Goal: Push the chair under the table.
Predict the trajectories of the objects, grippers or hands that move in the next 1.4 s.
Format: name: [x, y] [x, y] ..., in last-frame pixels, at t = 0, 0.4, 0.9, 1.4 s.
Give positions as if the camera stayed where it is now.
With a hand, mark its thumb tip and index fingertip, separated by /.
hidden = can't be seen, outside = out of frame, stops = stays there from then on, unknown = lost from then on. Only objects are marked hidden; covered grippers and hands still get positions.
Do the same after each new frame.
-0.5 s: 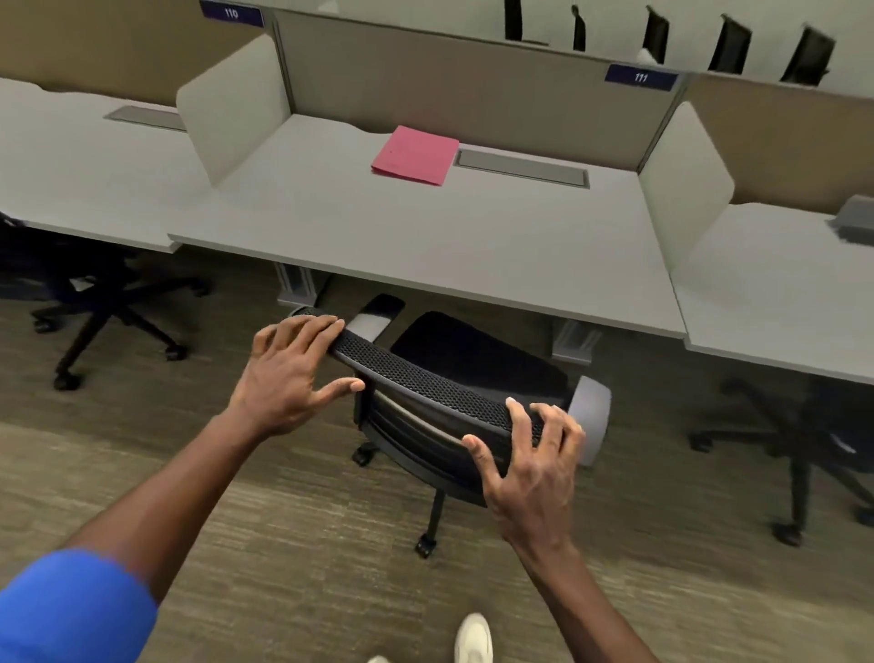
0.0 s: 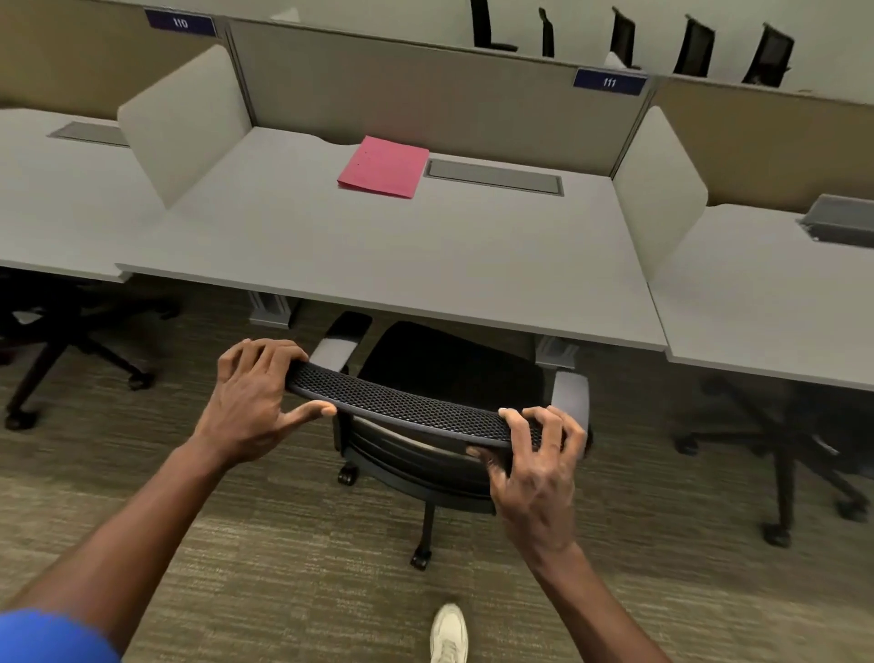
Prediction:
black mesh-back office chair: [426, 429] [437, 380] [439, 340] [411, 310]
left hand: [328, 404]/[305, 364] [349, 362]/[323, 329] [361, 323]/[330, 295] [359, 293]/[327, 269]
right hand: [486, 451]/[511, 413] [496, 392]/[510, 355] [489, 342]/[506, 314] [472, 301]/[499, 292]

